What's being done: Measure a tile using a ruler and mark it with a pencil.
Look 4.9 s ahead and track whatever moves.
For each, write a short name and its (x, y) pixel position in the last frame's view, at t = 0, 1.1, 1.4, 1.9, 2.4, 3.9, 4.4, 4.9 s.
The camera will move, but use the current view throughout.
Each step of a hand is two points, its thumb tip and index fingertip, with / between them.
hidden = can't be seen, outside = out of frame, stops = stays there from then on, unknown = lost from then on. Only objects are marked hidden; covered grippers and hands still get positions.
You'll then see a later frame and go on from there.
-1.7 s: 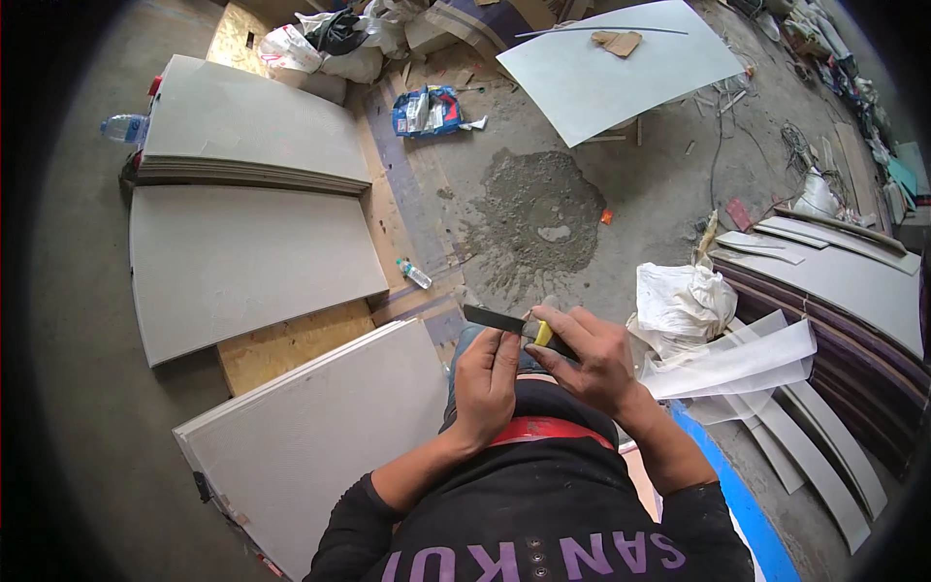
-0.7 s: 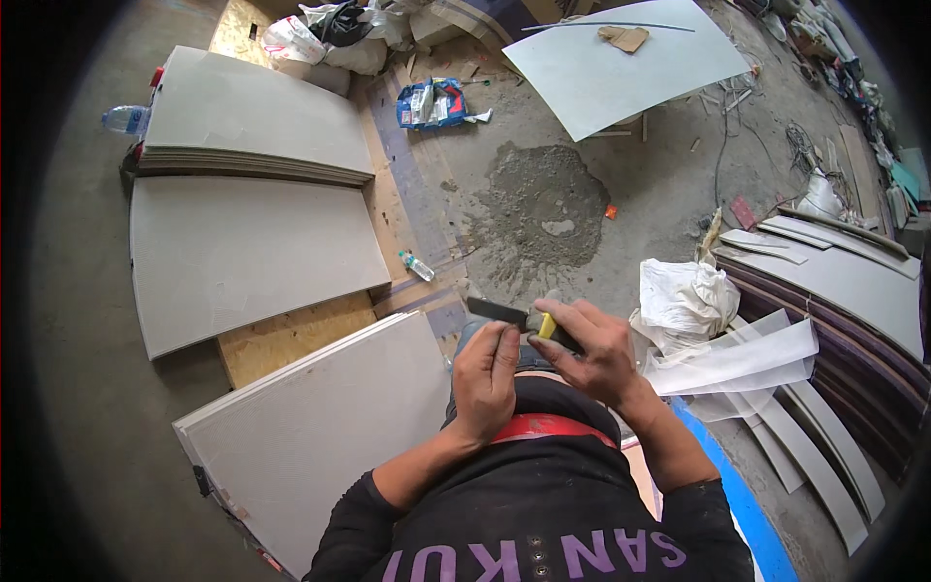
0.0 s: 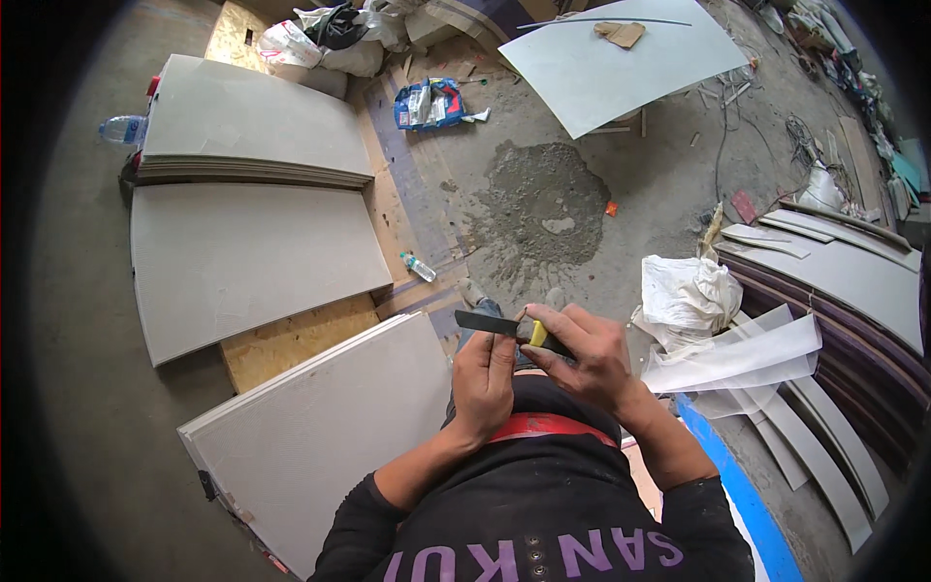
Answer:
yellow and black utility knife: (531, 332) (537, 328) (574, 290) (528, 328) (581, 272) (580, 276) (528, 332) (525, 328)
short pencil: (518, 346) (523, 330) (511, 327) (513, 336) (508, 316) (505, 327) stops
right hand: (532, 351)/(534, 307) (535, 350)/(540, 308) (552, 323)/(561, 287) (526, 351)/(531, 308) (562, 304)/(566, 271) (569, 294)/(581, 261) (529, 351)/(530, 312) (525, 352)/(529, 307)

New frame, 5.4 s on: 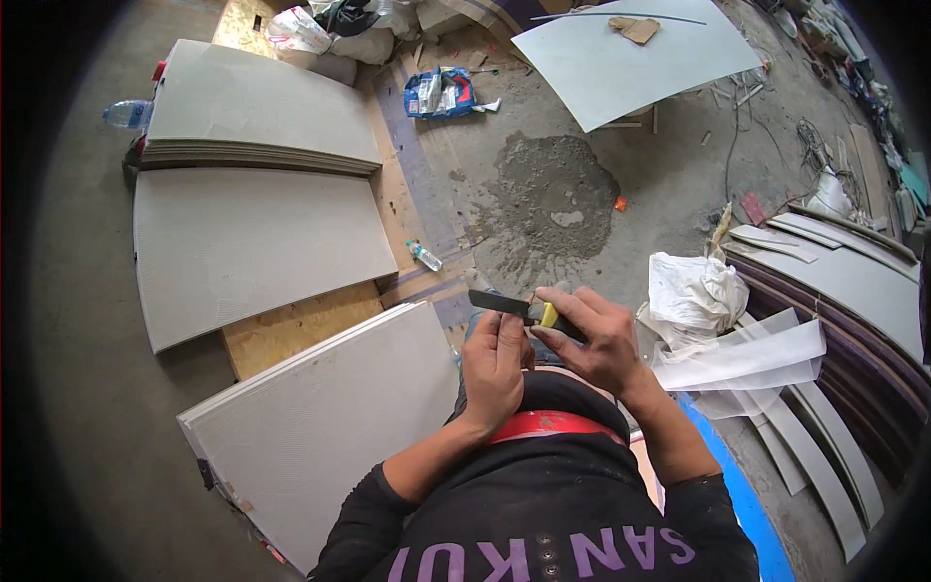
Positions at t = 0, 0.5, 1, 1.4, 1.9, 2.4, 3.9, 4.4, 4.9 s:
yellow and black utility knife: (541, 313) (539, 322) (594, 280) (532, 327) (541, 317) (548, 318) (550, 324) (566, 305) (590, 283)
short pencil: (525, 323) (523, 327) (508, 316) (517, 335) (522, 327) (527, 329) (522, 329) (521, 320) (523, 321)
left hand: (510, 315)/(525, 324) (508, 321)/(524, 323) (494, 327)/(511, 329) (503, 328)/(520, 331) (509, 318)/(525, 328) (513, 316)/(534, 323) (508, 322)/(527, 330) stops
right hand: (544, 332)/(545, 292) (538, 342)/(541, 297) (585, 292)/(598, 258) (533, 348)/(534, 303) (542, 337)/(544, 296) (549, 339)/(553, 295) (547, 347)/(551, 302) (562, 326)/(570, 283) (580, 304)/(591, 266)

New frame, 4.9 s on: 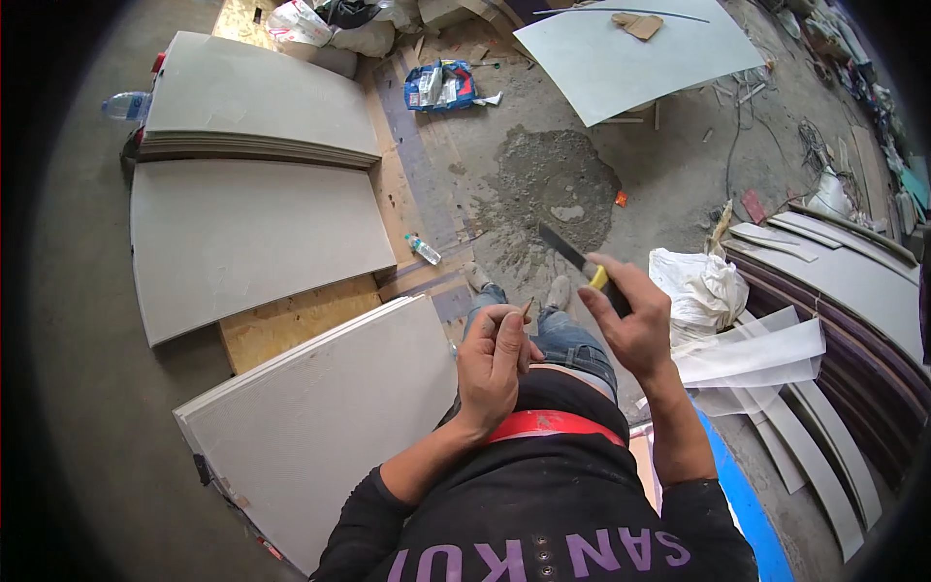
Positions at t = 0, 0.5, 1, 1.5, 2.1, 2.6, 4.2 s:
yellow and black utility knife: (594, 274) (550, 312) (562, 309) (556, 302) (560, 293) (583, 288) (556, 316)
left hand: (513, 316)/(523, 318) (525, 322)/(524, 312) (522, 324)/(518, 314) (523, 321)/(513, 312) (522, 316)/(512, 307) (539, 324)/(533, 311) (528, 328)/(534, 338)
right hand: (583, 294)/(594, 255) (548, 337)/(554, 291) (560, 331)/(566, 288) (554, 318)/(563, 279) (554, 311)/(564, 273) (552, 311)/(554, 310) (554, 334)/(556, 293)

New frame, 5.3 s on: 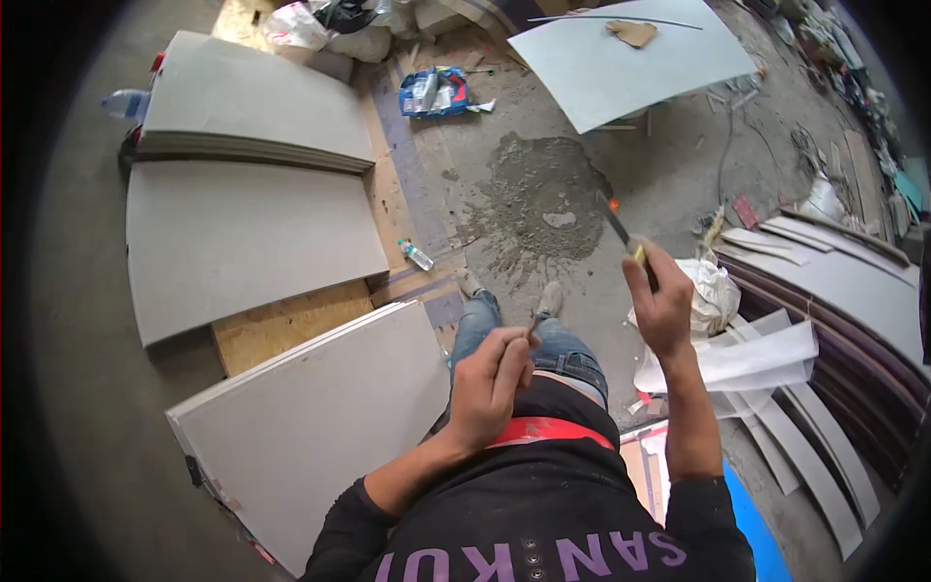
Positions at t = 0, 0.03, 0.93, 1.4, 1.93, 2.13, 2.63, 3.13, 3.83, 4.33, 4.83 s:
yellow and black utility knife: (636, 250) (629, 262) (617, 256) (536, 317) (590, 295) (577, 292) (550, 317) (605, 257) (545, 320) (577, 282) (545, 306)
short pencil: (529, 332) (527, 325) (522, 326) (519, 324) (532, 320) (537, 323) (526, 324) (523, 321) (525, 329) (523, 312) (524, 314)
left hand: (520, 337)/(530, 338) (520, 335)/(531, 336) (511, 335)/(525, 345) (510, 320)/(523, 334) (517, 322)/(536, 342) (532, 326)/(548, 339) (523, 325)/(530, 328) (521, 335)/(526, 330) (520, 330)/(525, 337) (518, 323)/(524, 333) (514, 312)/(525, 321)
right hand: (607, 280)/(612, 258) (620, 274)/(624, 252) (603, 275)/(610, 257) (534, 337)/(536, 290) (566, 316)/(566, 296) (544, 316)/(539, 309) (541, 334)/(548, 291) (592, 265)/(602, 246) (535, 338)/(541, 293) (569, 292)/(573, 267) (536, 325)/(542, 279)

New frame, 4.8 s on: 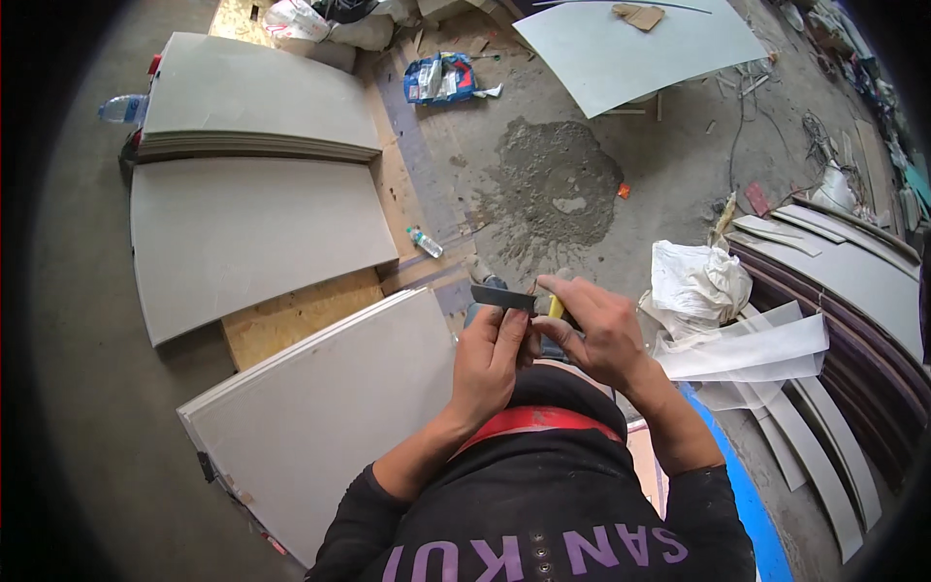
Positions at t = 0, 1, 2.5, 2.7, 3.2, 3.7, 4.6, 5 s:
yellow and black utility knife: (548, 306) (545, 311) (545, 310) (546, 310) (548, 313) (601, 259) (538, 311) (576, 263)
right hand: (540, 325)/(545, 278) (537, 330)/(543, 280) (535, 329)/(541, 279) (537, 327)/(543, 279) (539, 333)/(548, 282) (581, 280)/(592, 243) (532, 326)/(537, 277) (562, 275)/(574, 239)

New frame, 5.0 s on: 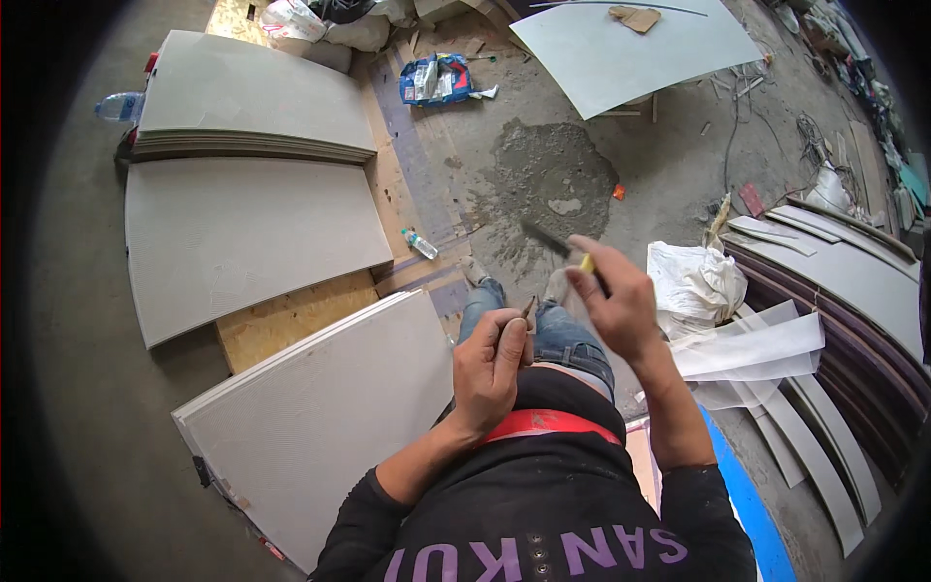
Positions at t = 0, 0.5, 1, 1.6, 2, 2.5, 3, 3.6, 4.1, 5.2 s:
yellow and black utility knife: (582, 260) (574, 269) (552, 304) (587, 268) (540, 313) (547, 310) (560, 295) (552, 300) (583, 258) (579, 270)
right hand: (568, 272)/(579, 237) (563, 283)/(572, 247) (545, 326)/(549, 275) (575, 281)/(583, 246) (533, 333)/(537, 282) (540, 333)/(545, 283) (556, 307)/(562, 263) (547, 315)/(552, 269) (570, 271)/(581, 236) (558, 297)/(571, 259)

